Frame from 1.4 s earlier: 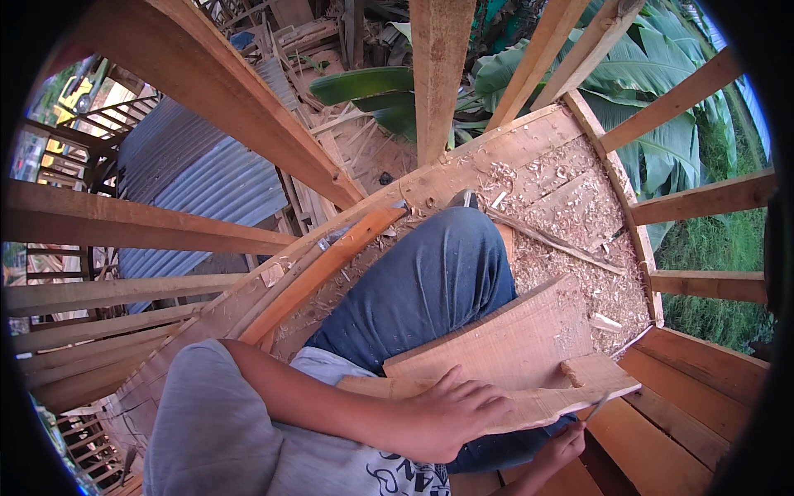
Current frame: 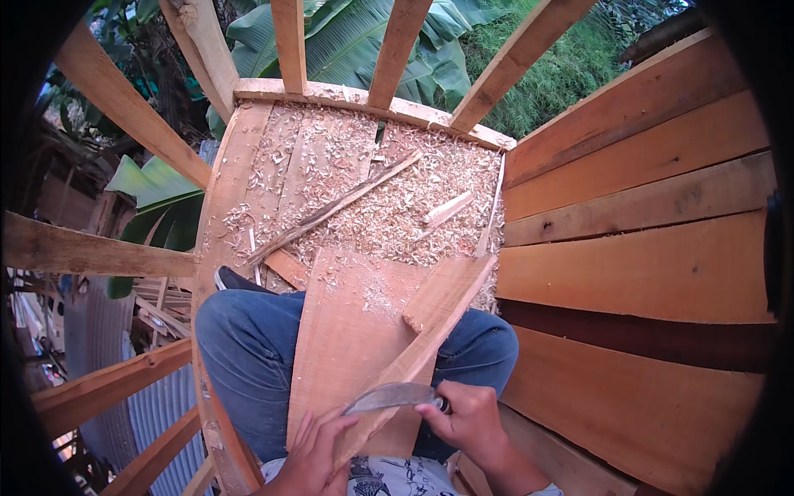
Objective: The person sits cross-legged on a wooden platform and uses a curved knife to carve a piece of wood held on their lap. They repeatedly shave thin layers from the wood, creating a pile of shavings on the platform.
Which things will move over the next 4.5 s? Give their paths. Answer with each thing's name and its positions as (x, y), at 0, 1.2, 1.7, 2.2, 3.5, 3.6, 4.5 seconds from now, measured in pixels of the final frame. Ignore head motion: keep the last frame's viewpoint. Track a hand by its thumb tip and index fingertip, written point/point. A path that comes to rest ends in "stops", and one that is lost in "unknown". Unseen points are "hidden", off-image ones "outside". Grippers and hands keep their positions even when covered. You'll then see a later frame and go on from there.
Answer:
curved carving knife: (403, 396) (396, 359) (416, 348) (389, 359) (468, 310) (449, 323) (389, 330)
notched wooden workpiece: (411, 361) (389, 352) (385, 360) (380, 360) (374, 359) (370, 359) (343, 356)
left hand: (345, 463)/(350, 418) (323, 458)/(331, 413) (325, 459)/(329, 415) (328, 459)/(330, 415) (327, 458)/(328, 417) (321, 459)/(322, 418) (295, 460)/(309, 414)
right hand: (425, 390)/(456, 390) (422, 346)/(444, 347) (435, 353)/(458, 363) (418, 361)/(449, 366) (452, 328)/(459, 348) (438, 339)/(449, 353) (404, 339)/(434, 346)

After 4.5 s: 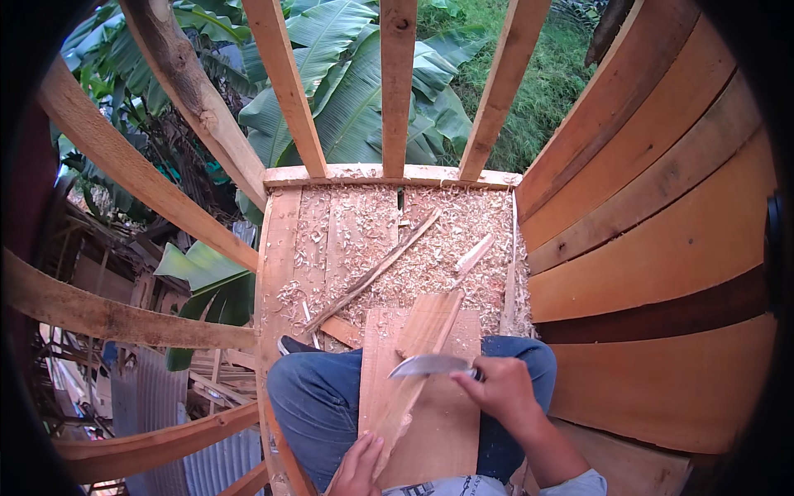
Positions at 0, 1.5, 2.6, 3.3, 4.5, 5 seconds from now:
curved carving knife: (440, 365) (395, 404) (438, 296) (406, 396) (437, 356) (452, 385)
notched wooden workpiece: (403, 391) (377, 383) (386, 375) (390, 382) (396, 389) (402, 394)
left hand: (365, 485)/(377, 442) (368, 475)/(359, 437) (370, 472)/(360, 434) (370, 474)/(360, 434) (381, 473)/(368, 435) (384, 475)/(371, 437)
right hand: (453, 369)/(482, 372) (408, 411)/(438, 404) (440, 308)/(476, 315) (413, 404)/(457, 394) (444, 359)/(489, 360) (459, 390)/(499, 390)

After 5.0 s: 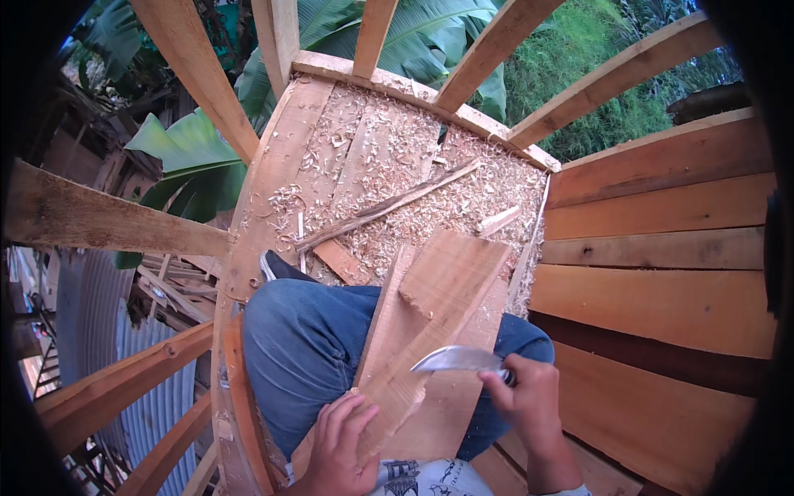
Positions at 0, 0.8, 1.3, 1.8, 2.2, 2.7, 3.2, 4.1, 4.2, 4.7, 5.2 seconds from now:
curved carving knife: (468, 360) (508, 340) (505, 304) (437, 385) (551, 291) (489, 331) (442, 378) (440, 391) (444, 380) (520, 330) (545, 285)
right hand: (479, 368)/(512, 375) (502, 354)/(521, 365) (505, 317)/(525, 333) (450, 393)/(485, 395) (549, 310)/(556, 331) (484, 347)/(515, 356) (462, 384)/(489, 390) (447, 398)/(479, 399) (450, 381)/(483, 383) (507, 346)/(520, 363) (544, 307)/(554, 330)

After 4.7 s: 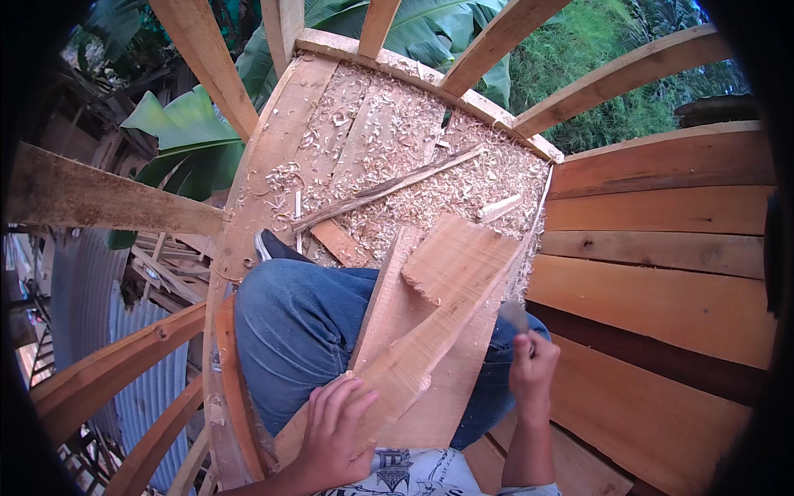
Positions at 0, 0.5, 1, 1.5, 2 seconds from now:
curved carving knife: (519, 320) (545, 275) (465, 350) (587, 276) (490, 337)
right hand: (506, 335)/(517, 354) (544, 297)/(552, 321) (478, 370)/(519, 381) (580, 302)/(597, 331) (497, 348)/(536, 352)

